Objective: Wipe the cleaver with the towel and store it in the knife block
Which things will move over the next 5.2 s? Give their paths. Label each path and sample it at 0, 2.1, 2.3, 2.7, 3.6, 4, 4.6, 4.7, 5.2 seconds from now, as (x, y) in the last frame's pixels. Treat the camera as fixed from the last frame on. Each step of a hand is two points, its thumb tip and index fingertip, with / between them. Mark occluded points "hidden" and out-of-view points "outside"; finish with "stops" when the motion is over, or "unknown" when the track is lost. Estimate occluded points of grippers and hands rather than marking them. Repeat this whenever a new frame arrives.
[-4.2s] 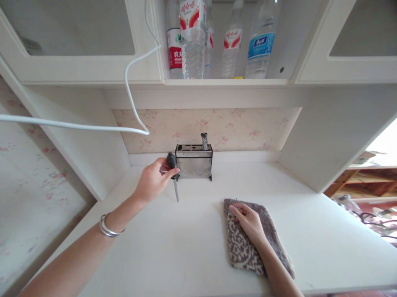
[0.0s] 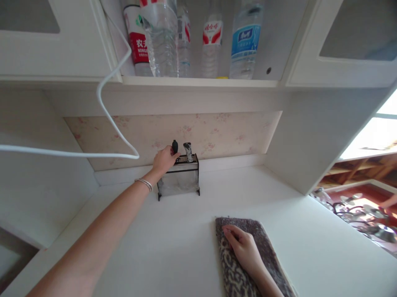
steel cleaver with dark mottled handle: (189, 153) hidden (248, 149) stops
black-handled honing steel: (176, 150) hidden (234, 151) stops
black-framed metal knife block: (179, 177) hidden (231, 171) stops

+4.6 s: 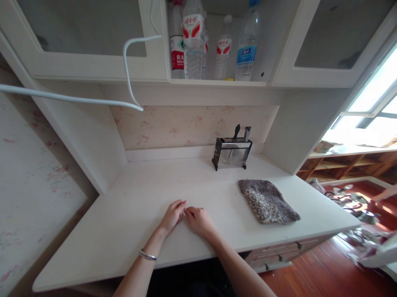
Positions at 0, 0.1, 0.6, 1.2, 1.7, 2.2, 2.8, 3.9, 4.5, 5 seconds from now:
left hand: (187, 202)/(182, 210) (187, 202)/(182, 210) (187, 202)/(182, 210) (186, 202)/(183, 210) (186, 202)/(182, 210) (186, 202)/(183, 210) (186, 202)/(183, 210) (187, 202)/(185, 208) (221, 156)/(219, 151) (228, 153)/(219, 143)
right hand: (187, 210)/(185, 217) (187, 210)/(185, 216) (187, 211)/(184, 214) (187, 212)/(183, 215) (187, 212)/(183, 215) (187, 212)/(184, 215) (187, 212)/(183, 215) (192, 208)/(187, 210) (245, 148)/(254, 144) (244, 151)/(245, 145)

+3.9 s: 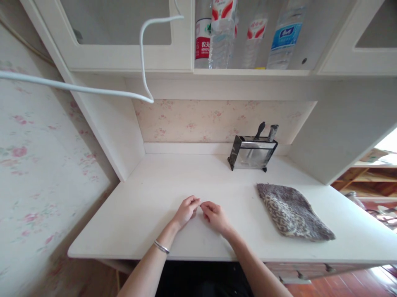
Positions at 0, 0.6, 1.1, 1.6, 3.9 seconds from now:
steel cleaver with dark mottled handle: (272, 134) (272, 134) (270, 134) (244, 126) (211, 132)
black-handled honing steel: (259, 134) (259, 134) (257, 133) (231, 128) (198, 116)
black-framed metal knife block: (252, 154) (252, 151) (252, 151) (229, 146) (199, 152)
left hand: (201, 200)/(199, 206) (241, 156)/(238, 149) (248, 152)/(239, 140) (219, 149)/(219, 134) (199, 101)/(198, 102)
right hand: (206, 206)/(200, 208) (269, 149)/(280, 145) (268, 151)/(269, 145) (250, 149)/(244, 137) (257, 206)/(256, 201)

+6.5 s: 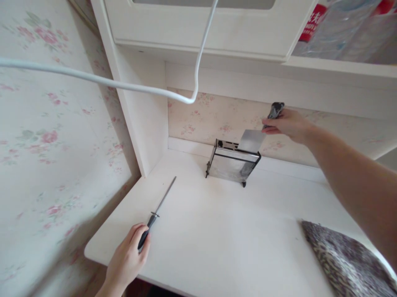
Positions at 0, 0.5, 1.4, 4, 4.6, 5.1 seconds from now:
steel cleaver with dark mottled handle: (256, 138) (268, 124) (181, 214) stops
black-framed metal knife block: (232, 163) (232, 163) (232, 163) (192, 150) stops
gray-brown patterned towel: (347, 262) (347, 262) (347, 262) (347, 262) (357, 260) (270, 247)
right hand: (261, 120)/(264, 121) (275, 118)/(277, 102) (176, 244)/(173, 245) (207, 159)/(210, 148) (307, 246)/(317, 237) (258, 245)/(249, 227)

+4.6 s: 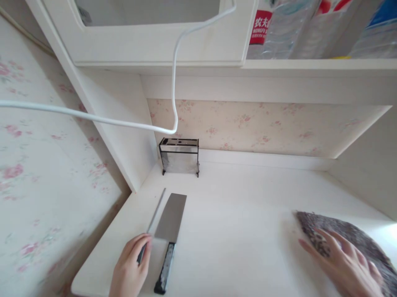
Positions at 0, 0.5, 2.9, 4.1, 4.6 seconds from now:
gray-brown patterned towel: (350, 246) (265, 247) hidden (193, 234) (193, 234)
left hand: (150, 245)/(152, 237) (140, 256)/(146, 249) unknown
right hand: (302, 239)/(311, 228) (253, 247)/(243, 230) unknown

